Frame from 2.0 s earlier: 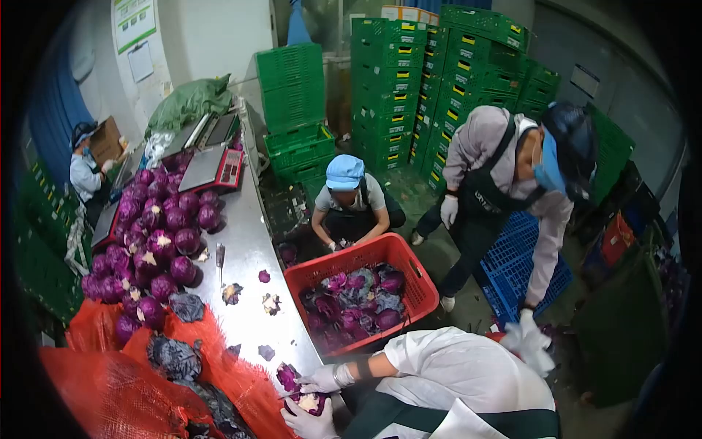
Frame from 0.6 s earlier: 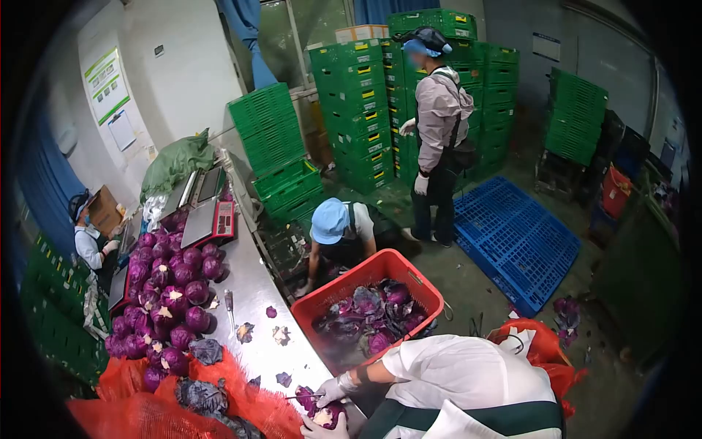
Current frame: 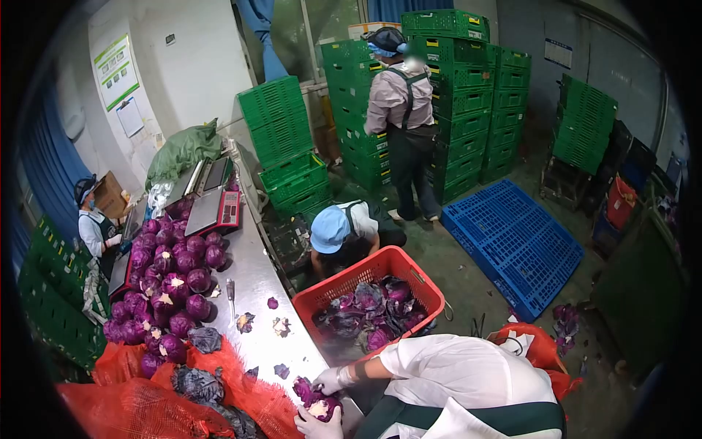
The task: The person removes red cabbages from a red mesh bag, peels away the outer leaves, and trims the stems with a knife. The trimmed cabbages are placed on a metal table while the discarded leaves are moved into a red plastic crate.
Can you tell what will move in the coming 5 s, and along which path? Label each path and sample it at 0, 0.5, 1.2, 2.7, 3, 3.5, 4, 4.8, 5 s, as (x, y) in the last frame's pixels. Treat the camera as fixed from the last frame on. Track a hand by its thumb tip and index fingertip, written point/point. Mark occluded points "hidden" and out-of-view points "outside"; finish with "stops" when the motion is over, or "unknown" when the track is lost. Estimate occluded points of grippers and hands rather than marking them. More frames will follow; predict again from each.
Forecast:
trimmed red cabbage: (321, 408) (318, 420) (321, 425) (314, 430) (321, 420) (312, 434) (316, 436) (315, 420) (315, 417)
curved knife: (315, 387) hidden hidden hidden hidden (314, 358) (327, 390) (315, 412) (317, 409)
left hand: (337, 411)/(296, 404) (332, 423)/(297, 420) (339, 432)/(300, 427) (317, 436)/(295, 434) (335, 419)/(305, 427) outside/(298, 435) outside/(298, 438) (325, 415)/(294, 424) (324, 412)/(293, 421)
right hand: (328, 393)/(315, 390) (333, 382)/(326, 380) (338, 361)/(332, 354) (322, 378)/(308, 372) (327, 406)/(316, 398) (326, 363)/(319, 352) (335, 403)/(333, 400) stops

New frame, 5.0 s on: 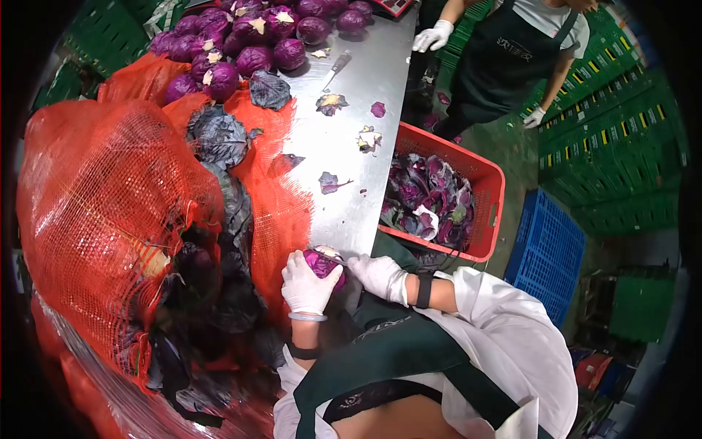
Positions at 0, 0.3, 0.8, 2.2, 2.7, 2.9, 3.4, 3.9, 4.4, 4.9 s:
trimmed red cabbage: (324, 267) (316, 270) (295, 265) hidden hidden hidden hidden hidden hidden hidden
curved knife: (332, 258) (342, 247) (361, 233) hidden hidden hidden (450, 242) (413, 242) (401, 239) (399, 239)
loose gray-blue cabbage leaf: (269, 90) (269, 90) (269, 90) (268, 93) (296, 175) (358, 196) (409, 215) (450, 232) stops
left hand: (338, 269)/(297, 252) (325, 268)/(287, 255) (270, 273)/(305, 250) (285, 260)/(286, 252) (293, 260)/(292, 246) (305, 264)/(303, 248) (324, 273)/(322, 254) (318, 284)/(317, 264) (302, 294)/(300, 274) (304, 296)/(298, 276)
right hand: (356, 269)/(352, 264) (362, 258)/(354, 246) (373, 260)/(365, 250) (254, 96)/(250, 88) (306, 186)/(303, 184) (383, 217)/(375, 210) (437, 258)/(439, 247) (407, 259)/(408, 259) (400, 258)/(403, 250) (399, 256)/(401, 248)

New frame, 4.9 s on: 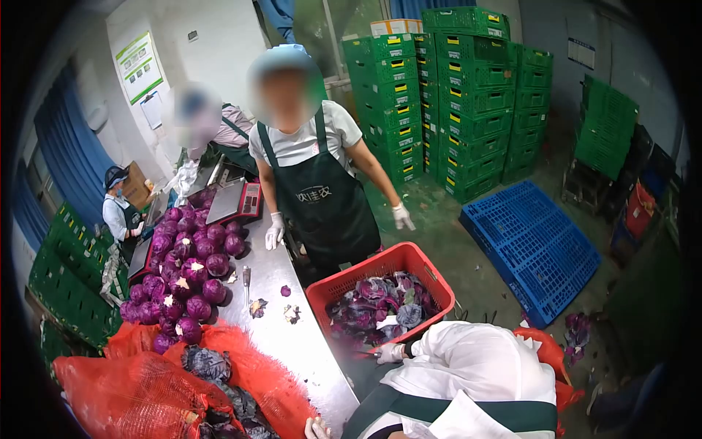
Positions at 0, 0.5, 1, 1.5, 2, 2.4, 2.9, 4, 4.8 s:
curved knife: (367, 353) (367, 353) (367, 353) (365, 352) (365, 353) (366, 353) (364, 352) (406, 240) (351, 380)
right hand: (376, 364)/(376, 357) (376, 364)/(376, 357) (376, 363)/(376, 357) (376, 363)/(376, 358) (376, 364)/(372, 356) (376, 364)/(373, 356) (375, 364)/(375, 357) (399, 265)/(404, 269) (370, 378)/(368, 373)

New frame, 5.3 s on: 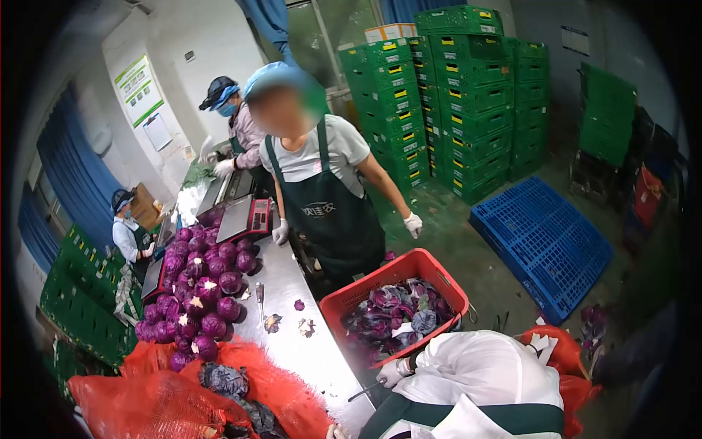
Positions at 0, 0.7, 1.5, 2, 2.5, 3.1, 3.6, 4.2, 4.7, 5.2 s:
curved knife: (364, 391) (364, 388) (382, 379) (367, 369) (314, 372) (304, 433) (306, 405) (313, 363) (332, 377) (339, 402)
red cabbage with dark outer leaves: hidden hidden hidden outside outside outside (311, 436) (315, 399) (322, 415) (317, 417)
left hand: (339, 421)/(333, 415) (343, 422)/(337, 417) (339, 433)/(335, 427) (345, 435)/(336, 430) outside outside outside (335, 400)/(299, 403) (337, 413)/(301, 423) (328, 416)/(301, 426)
right hand: (387, 386)/(385, 383) (386, 385)/(384, 383) (388, 386)/(387, 383) (382, 376)/(389, 372) (332, 384)/(334, 381) outside (319, 417)/(323, 419) (331, 375)/(323, 370) (350, 380)/(338, 374) (359, 403)/(355, 401)

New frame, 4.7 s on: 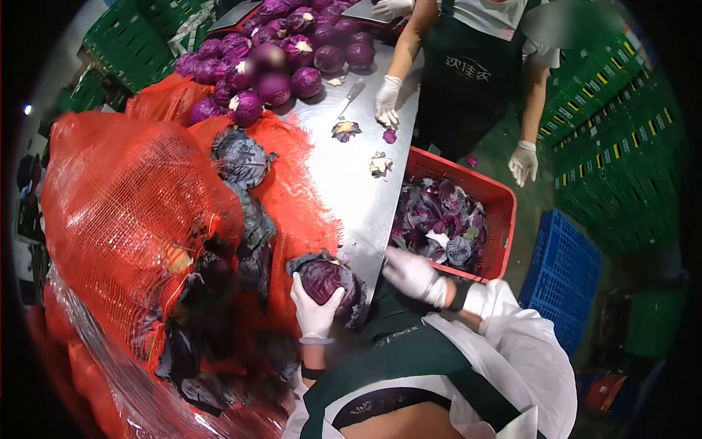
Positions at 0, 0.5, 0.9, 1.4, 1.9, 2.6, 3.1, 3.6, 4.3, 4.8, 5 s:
curved knife: (373, 250) (349, 273) (352, 266) (361, 254) (384, 241) (393, 246) (454, 226) (394, 247) (348, 268) (367, 259) (363, 263)
red cabbage with dark outer leaves: (326, 282) (318, 279) (326, 282) (336, 273) (334, 292) (347, 285) (343, 294) (360, 287) (349, 286) (340, 292) (337, 292)
bunch of dark outer cabbage leaves: hidden hidden hidden (361, 271) (367, 254) (368, 253) (430, 211) (430, 211) hidden hidden hidden
left hand: (343, 292)/(295, 272) (330, 286)/(291, 273) (337, 287)/(292, 273) (347, 274)/(310, 259) (320, 302)/(302, 276) (346, 294)/(308, 271) (344, 312)/(312, 282) (369, 309)/(328, 276) (366, 300)/(332, 267) (354, 314)/(318, 285) (346, 316)/(308, 285)
right hand: (388, 271)/(382, 253) (366, 292)/(363, 286) (365, 282)/(363, 275) (371, 273)/(364, 253) (389, 252)/(392, 237) (404, 260)/(403, 240) (446, 235)/(458, 224) (399, 254)/(401, 254) (358, 276)/(353, 255) (357, 278)/(361, 246) (379, 267)/(376, 254)

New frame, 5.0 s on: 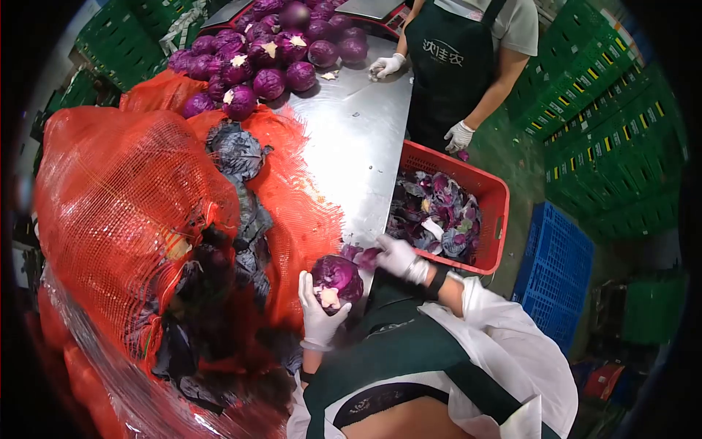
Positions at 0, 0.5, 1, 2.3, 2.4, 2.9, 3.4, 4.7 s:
curved knife: (362, 251) (350, 261) hidden (320, 259) (315, 256) (343, 255) (345, 242) hidden
red cabbage with dark outer leaves: (336, 282) (355, 277) (351, 283) (317, 289) (309, 289) (312, 270) (334, 267) (347, 262)
left hand: (346, 306)/(307, 275) (373, 295)/(332, 261) (359, 305)/(324, 268) (318, 297)/(299, 269) (301, 289)/(292, 265) (276, 269)/(297, 267) (334, 271)/(302, 260) (352, 271)/(317, 241)
right hand: (377, 256)/(373, 244) (370, 272)/(369, 251) (377, 255)/(377, 232) (331, 259)/(330, 257) (325, 256)/(324, 254) (343, 262)/(338, 242) (349, 257)/(343, 236) (352, 230)/(350, 219)

